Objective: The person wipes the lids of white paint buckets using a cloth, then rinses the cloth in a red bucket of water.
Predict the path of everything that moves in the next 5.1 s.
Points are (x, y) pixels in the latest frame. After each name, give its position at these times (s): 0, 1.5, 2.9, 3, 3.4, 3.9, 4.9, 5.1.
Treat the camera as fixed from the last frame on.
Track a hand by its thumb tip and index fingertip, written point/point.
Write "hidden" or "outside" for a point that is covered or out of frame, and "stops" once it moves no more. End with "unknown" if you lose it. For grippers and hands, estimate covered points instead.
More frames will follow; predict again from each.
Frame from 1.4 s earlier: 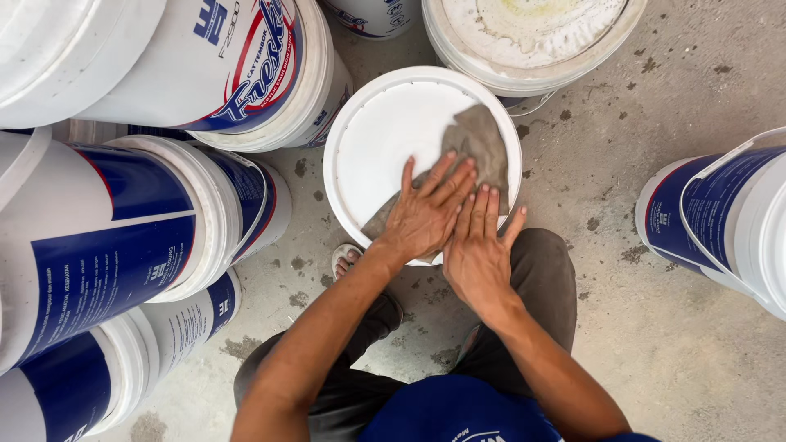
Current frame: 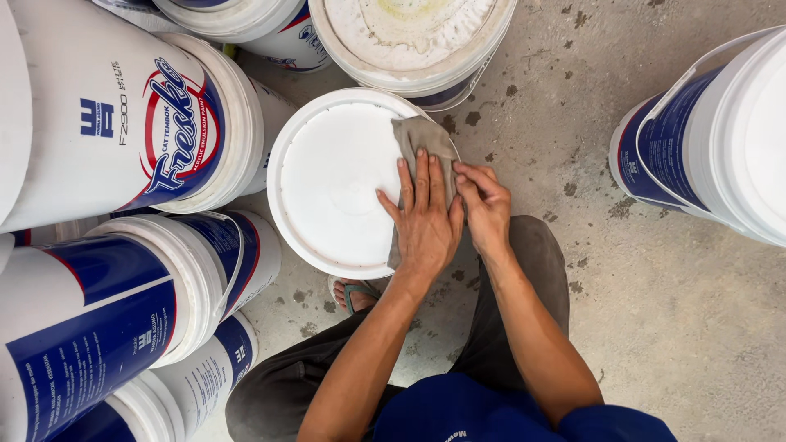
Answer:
gray-brown wiping cloth: (425, 178) (424, 181) (416, 232) (412, 236) (411, 232) (400, 242) (360, 241) (313, 222)
left hand: (457, 199)/(434, 158) (449, 220)/(451, 179) (418, 268)/(441, 241) (397, 280)/(423, 255) (408, 275)/(429, 243) (400, 278)/(409, 238) (353, 276)/(356, 238) (288, 241)/(300, 214)
right hand: (456, 177)/(454, 166) (453, 186)/(454, 179) (440, 248)/(442, 251) (430, 258)/(433, 261) (432, 259)/(435, 259) (413, 266)/(411, 257) (388, 279)/(370, 265) (318, 251)/(310, 245)

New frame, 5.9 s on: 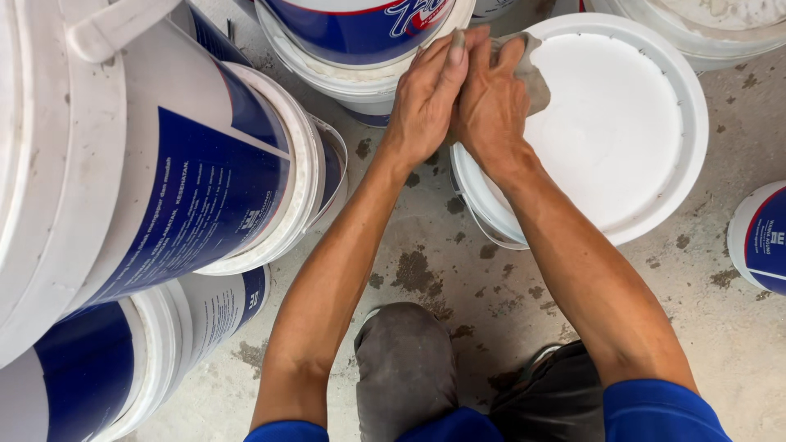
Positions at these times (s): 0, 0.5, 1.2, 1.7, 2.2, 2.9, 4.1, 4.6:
gray-brown wiping cloth: (497, 76) (516, 57) (519, 105) (530, 88) (567, 99) (695, 213) (716, 237) (710, 223)
left hand: (458, 48)/(489, 34) (462, 29)/(495, 33) (498, 97)/(503, 61) (510, 60)/(510, 41) (573, 74)/(579, 43) (727, 232)/(764, 226) (762, 250)/(749, 233) (751, 214)/(730, 197)
right hand: (451, 64)/(475, 39) (470, 85)/(485, 60) (512, 54)/(502, 48) (548, 43)/(540, 25) (598, 59)/(607, 52) (727, 237)/(734, 238) (742, 257)/(731, 237) (752, 219)/outside

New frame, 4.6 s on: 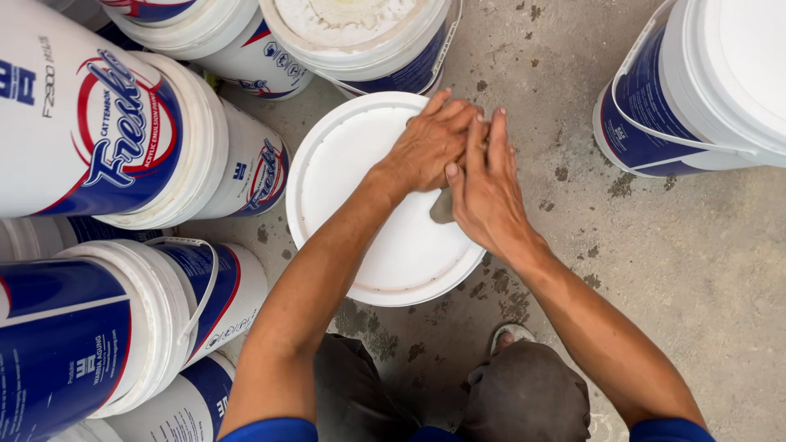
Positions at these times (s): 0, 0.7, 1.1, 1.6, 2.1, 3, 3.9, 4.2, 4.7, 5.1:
gray-brown wiping cloth: (450, 178) (328, 212) (416, 203) (310, 199) (345, 270) (337, 248) (331, 234) (319, 251) (327, 204) (335, 262)
left hand: (481, 152)/(471, 143) (343, 267)/(332, 221) (459, 296)/(451, 231) (372, 262)/(331, 229) (352, 349)/(350, 304) (279, 268)/(289, 245) (285, 209)/(295, 189) (297, 285)/(311, 255) (263, 163)/(317, 168) (345, 311)/(337, 283)
right hand: (452, 165)/(474, 118) (319, 219)/(306, 177) (447, 226)/(443, 182) (309, 214)/(295, 171) (364, 284)/(333, 264) (339, 256)/(320, 242) (286, 191)/(281, 176) (310, 259)/(285, 235) (295, 165)/(288, 136) (339, 284)/(307, 254)

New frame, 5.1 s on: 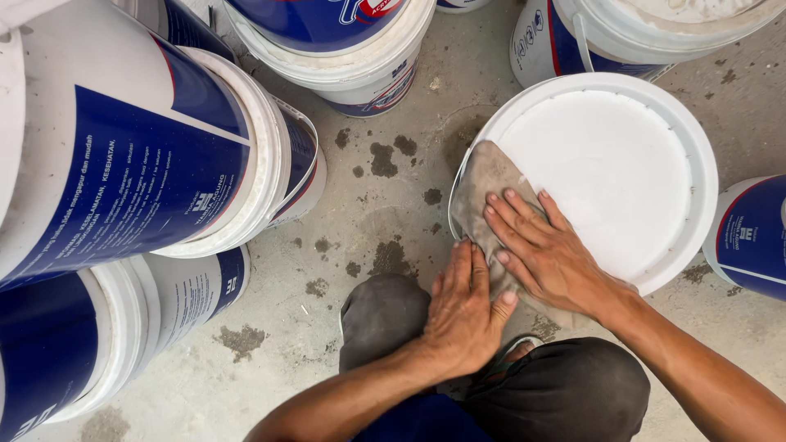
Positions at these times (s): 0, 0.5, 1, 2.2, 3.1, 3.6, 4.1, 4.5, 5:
gray-brown wiping cloth: (510, 233) (500, 215) (513, 189) (564, 257) (515, 207) (596, 176) (595, 220) (528, 154) (493, 171)
left hand: (515, 290)/(477, 248) (504, 267)/(473, 232) (546, 133)/(505, 107) (611, 322)/(655, 302) (552, 222)/(528, 170) (653, 162)/(641, 100) (662, 241)/(698, 177) (566, 131)/(581, 80) (498, 131)/(486, 86)
right hand: (501, 256)/(488, 210) (492, 248)/(485, 198) (483, 192)/(510, 126) (728, 351)/(732, 311) (558, 274)/(552, 238) (665, 245)/(678, 221) (707, 262)/(713, 240) (650, 255)/(654, 235) (627, 261)/(625, 243)

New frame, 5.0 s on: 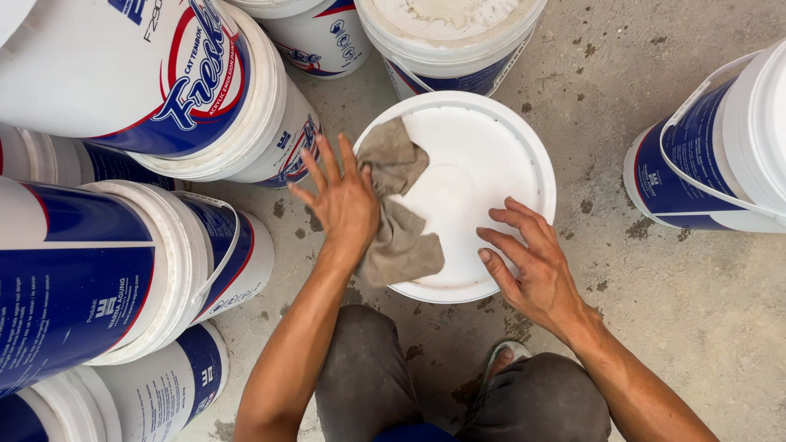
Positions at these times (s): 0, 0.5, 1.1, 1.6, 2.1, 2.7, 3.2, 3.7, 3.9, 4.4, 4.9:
gray-brown wiping cloth: (391, 203) (486, 236) (432, 91) outside stops
white and blue paint bucket with clean white lid: (451, 196) (451, 196) (451, 196) (443, 186) (440, 190) (438, 200) (503, 162) outside outside outside outside
left hand: (363, 171)/(339, 139) (514, 243)/(527, 201) (408, 25)/(411, 17) (370, 157)/(356, 182) (370, 165)/(343, 208) (363, 189)/(348, 239) (434, 111)/(390, 174) unknown
right hand: (483, 250)/(477, 234) (537, 230)/(535, 210) (431, 72)/(442, 34) (508, 128)/(522, 151) (515, 160)/(529, 174) (475, 140)/(501, 154) (590, 108)/(594, 157) unknown

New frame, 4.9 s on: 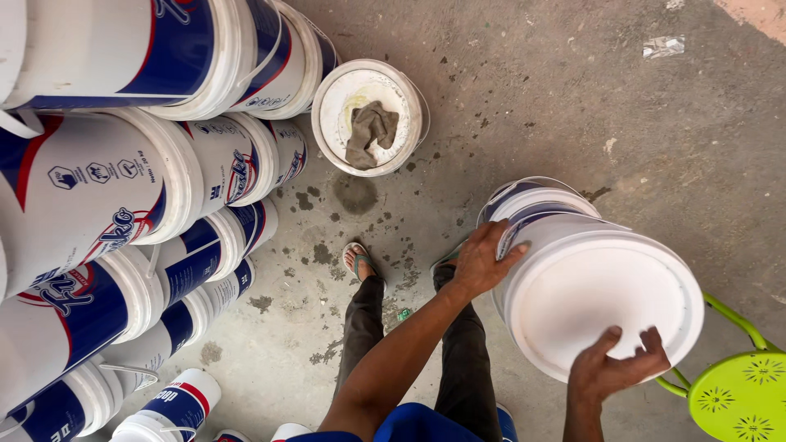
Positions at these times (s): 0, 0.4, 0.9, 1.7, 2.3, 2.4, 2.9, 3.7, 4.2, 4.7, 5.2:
gray-brown wiping cloth: (371, 131) (371, 131) (371, 120) (403, 204) (392, 150) (388, 138) (397, 93) (359, 108) (366, 114) (359, 143) (349, 121)
white and blue paint bucket with clean white lid: (596, 301) (563, 278) hidden hidden hidden hidden hidden hidden hidden hidden hidden
left hand: (523, 249)/(509, 221) (375, 183)/(368, 184) (347, 135)/(344, 134) (397, 201)/(397, 203) (376, 139)/(359, 122) (356, 130)/(339, 117) (310, 130)/(312, 122) (305, 148)/(307, 130) (316, 145)/(314, 137) (310, 142)/(305, 137) (311, 142)/(306, 137)
right hand: (618, 329)/(651, 332) (390, 171)/(392, 159) (383, 113)/(384, 103) (424, 207)/(401, 180) (417, 132)/(417, 116) (392, 143)/(397, 122) (382, 69)/(391, 41) (333, 93)/(350, 71) (341, 106)/(337, 92) (343, 149)/(336, 137) (330, 114)/(330, 96)

